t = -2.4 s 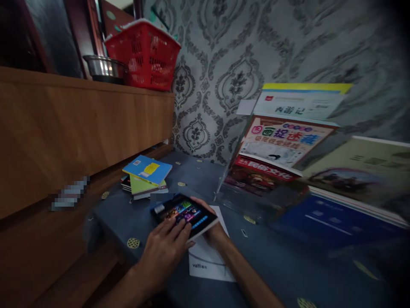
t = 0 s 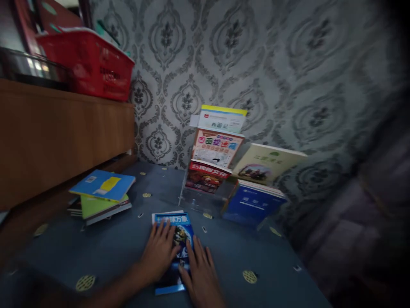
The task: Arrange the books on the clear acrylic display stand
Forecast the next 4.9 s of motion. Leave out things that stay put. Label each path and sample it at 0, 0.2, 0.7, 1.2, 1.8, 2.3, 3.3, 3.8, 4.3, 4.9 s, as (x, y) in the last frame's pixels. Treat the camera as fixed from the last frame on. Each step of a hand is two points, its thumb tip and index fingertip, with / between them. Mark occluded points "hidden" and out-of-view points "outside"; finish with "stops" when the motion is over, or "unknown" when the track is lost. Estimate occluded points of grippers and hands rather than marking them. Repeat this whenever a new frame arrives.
blue book with Earth cover: (173, 250) (171, 248) (173, 249) (175, 247) (170, 247) (174, 248) (307, 148) (277, 156) (262, 164) (266, 160)
left hand: (175, 245)/(174, 227) (179, 256)/(180, 235) (170, 236)/(172, 224) (146, 213)/(149, 211) (156, 223)/(153, 218) (166, 222)/(158, 205) (285, 138)/(291, 133) (254, 148)/(253, 149) (245, 156)/(245, 158) (248, 152)/(247, 157)
right hand: (177, 266)/(182, 241) (177, 266)/(182, 242) (181, 268)/(182, 244) (184, 267)/(182, 244) (182, 249)/(181, 233) (183, 250)/(186, 230) (334, 154)/(323, 152) (295, 161)/(294, 160) (274, 167)/(277, 167) (280, 165)/(281, 165)

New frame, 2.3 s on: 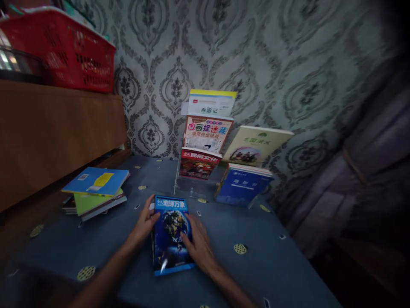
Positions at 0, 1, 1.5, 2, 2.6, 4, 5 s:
blue book with Earth cover: (172, 233) (266, 132) (251, 142) (241, 151) (245, 146) (254, 152) (249, 168)
left hand: (162, 210)/(154, 196) (269, 119)/(275, 113) (243, 132)/(242, 134) (236, 141)/(235, 143) (238, 137)/(237, 142) (239, 146)/(235, 148) (232, 163)/(231, 165)
right hand: (181, 234)/(183, 216) (315, 130)/(306, 130) (282, 141)/(282, 140) (264, 149)/(266, 149) (270, 147)/(271, 147) (272, 157)/(273, 154) (267, 162)/(267, 161)

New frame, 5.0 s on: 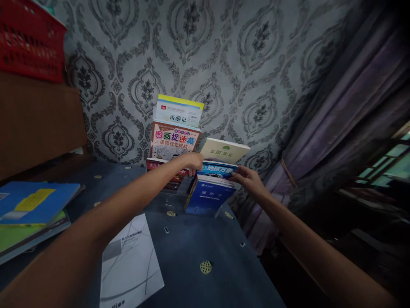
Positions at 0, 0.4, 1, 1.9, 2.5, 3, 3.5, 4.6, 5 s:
blue book with yellow heart: (32, 202) (32, 202) (32, 202) (32, 202) (19, 202) (18, 203) (37, 209) (117, 259) (109, 253)
left hand: (199, 173)/(198, 174) (200, 168)/(197, 174) (193, 161)/(194, 165) (87, 209)/(92, 196) (67, 208)/(52, 197) (58, 200)/(54, 196) (67, 220)/(73, 210) (129, 247)/(133, 224) (108, 223)/(111, 212)
right hand: (230, 172)/(230, 171) (230, 170)/(231, 169) (236, 173)/(235, 167) (131, 247)/(120, 240) (130, 246)/(122, 241) (129, 249)/(121, 244) (130, 249)/(122, 244) (136, 241)/(132, 222) (137, 246)/(122, 238)

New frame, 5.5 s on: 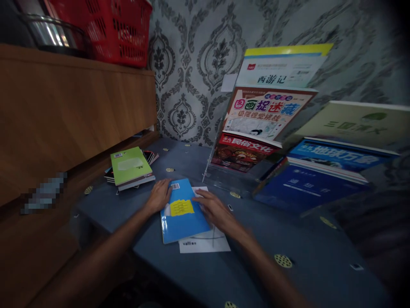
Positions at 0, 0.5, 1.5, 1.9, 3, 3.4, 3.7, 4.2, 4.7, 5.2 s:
blue book with yellow heart: (183, 210) (186, 211) (178, 210) (182, 210) (182, 209) (182, 209) (183, 208) (184, 206) (202, 191) (188, 220)
left hand: (171, 186)/(172, 180) (167, 191)/(170, 177) (168, 188)/(170, 180) (168, 187)/(171, 180) (158, 235)/(172, 204) (163, 239)/(172, 208) (166, 237)/(173, 213) (171, 217)/(184, 210) (186, 179)/(184, 182) (170, 196)/(173, 189)
right hand: (202, 205)/(191, 198) (175, 188)/(180, 179) (182, 226)/(183, 207) (162, 254)/(152, 244) (181, 241)/(175, 222) (185, 239)/(178, 222) (183, 240)/(179, 220) (183, 235)/(181, 217) (211, 207)/(207, 198) (203, 221)/(202, 210)

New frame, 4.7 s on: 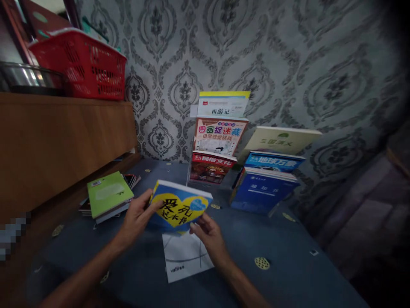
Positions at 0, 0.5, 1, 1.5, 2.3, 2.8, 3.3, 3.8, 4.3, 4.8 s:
blue book with yellow heart: (179, 208) (172, 242) (174, 244) (173, 244) (173, 241) (172, 241) (172, 240) (172, 242) (173, 241) (173, 237)
left hand: (164, 199)/(163, 202) (153, 219)/(156, 211) (163, 217)/(170, 207) (179, 218)/(184, 211) (183, 225)/(188, 217) (183, 226)/(188, 218) (183, 226)/(187, 218) (175, 220)/(179, 213) (163, 209)/(164, 200) (157, 202)/(154, 197)
right hand: (189, 222)/(186, 214) (186, 239)/(186, 228) (190, 237)/(188, 227) (189, 238)/(185, 229) (192, 251)/(189, 238) (180, 287)/(171, 270) (161, 307)/(149, 286) (187, 254)/(181, 244) (181, 231)/(176, 223) (183, 231)/(179, 221)

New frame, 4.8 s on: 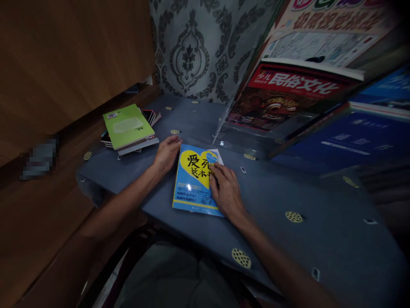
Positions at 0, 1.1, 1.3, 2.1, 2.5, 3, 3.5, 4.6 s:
blue book with yellow heart: (199, 179) (200, 177) (200, 176) (202, 172) (209, 168) (212, 169) (261, 135) (311, 55)
left hand: (182, 143)/(178, 137) (192, 152)/(195, 146) (199, 161)/(200, 152) (199, 163)/(197, 147) (203, 158)/(200, 142) (196, 176)/(203, 168) (248, 137)/(247, 131) (278, 73)/(273, 70)
right hand: (211, 175)/(206, 165) (214, 175)/(209, 163) (215, 174)/(210, 162) (217, 168)/(222, 157) (228, 175)/(226, 167) (241, 177)/(231, 169) (301, 135)/(275, 135) unknown

